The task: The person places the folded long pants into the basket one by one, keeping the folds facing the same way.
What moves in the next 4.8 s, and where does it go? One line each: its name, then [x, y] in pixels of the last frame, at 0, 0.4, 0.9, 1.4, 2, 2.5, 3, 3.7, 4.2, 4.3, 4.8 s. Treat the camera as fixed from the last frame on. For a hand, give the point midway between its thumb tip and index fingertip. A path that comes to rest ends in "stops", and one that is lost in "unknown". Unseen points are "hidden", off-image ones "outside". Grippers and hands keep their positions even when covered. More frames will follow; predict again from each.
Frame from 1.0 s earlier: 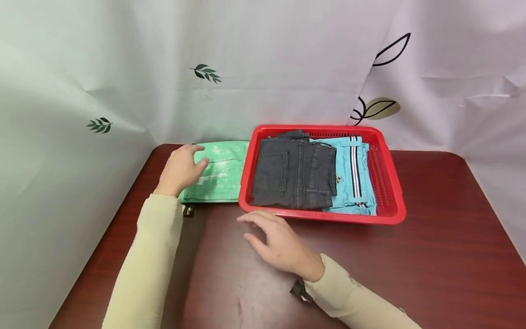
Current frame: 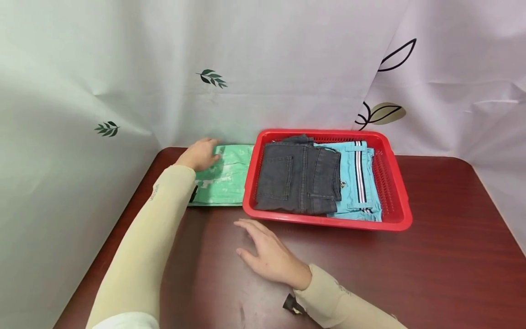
folded green tie-dye pants: [222, 174] [222, 174] [223, 175] [222, 178] [217, 186] [216, 192] [212, 199] [210, 206] [208, 211] [207, 212] [206, 217]
left hand: [215, 148] [214, 150] [213, 153] [210, 157] [204, 164] [203, 170] [198, 178] [193, 186] [188, 193] [187, 194] [180, 206]
right hand: [230, 239] [233, 239] [235, 237] [236, 235] [237, 233] [237, 230] [235, 226] [232, 227] [226, 233] [226, 232] [233, 225]

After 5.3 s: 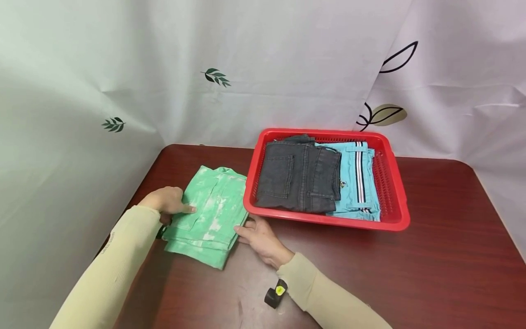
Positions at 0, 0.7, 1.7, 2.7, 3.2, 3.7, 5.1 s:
folded green tie-dye pants: [206, 215] [205, 216] [205, 216] [203, 215] [202, 215] [200, 215] [205, 203]
left hand: [180, 211] [179, 212] [177, 213] [176, 217] [176, 220] [174, 220] [175, 212]
right hand: [233, 220] [233, 222] [232, 220] [228, 218] [225, 216] [223, 215] [233, 205]

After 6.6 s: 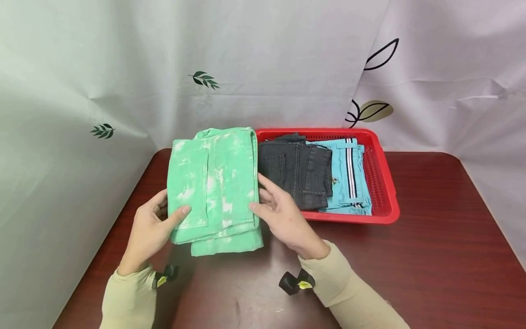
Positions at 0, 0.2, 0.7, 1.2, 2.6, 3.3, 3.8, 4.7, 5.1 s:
folded green tie-dye pants: [215, 188] [216, 187] [224, 183] [231, 180] [252, 171] [265, 167] [273, 164] [284, 161] [287, 162]
left hand: [180, 199] [181, 198] [189, 193] [195, 189] [212, 175] [224, 172] [231, 169] [247, 167] [250, 167]
right hand: [248, 188] [250, 186] [260, 183] [267, 180] [281, 173] [295, 166] [303, 163] [315, 159] [317, 159]

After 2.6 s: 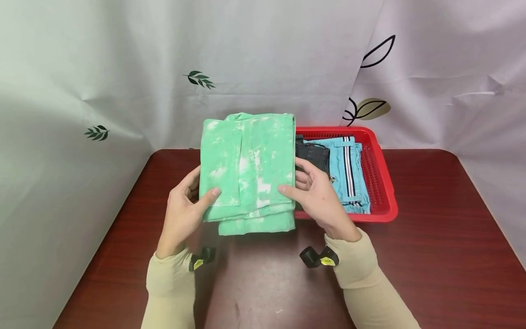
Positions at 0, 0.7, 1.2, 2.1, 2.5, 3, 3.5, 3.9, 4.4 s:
folded green tie-dye pants: [249, 171] [262, 167] [270, 164] [281, 160] [284, 161] [286, 163] stops
left hand: [209, 176] [221, 172] [228, 169] [244, 168] [248, 167] [250, 167] [251, 169] [255, 175] [262, 187]
right hand: [279, 173] [292, 166] [301, 162] [313, 158] [315, 158] [316, 160] [321, 157] [310, 171] [308, 180]

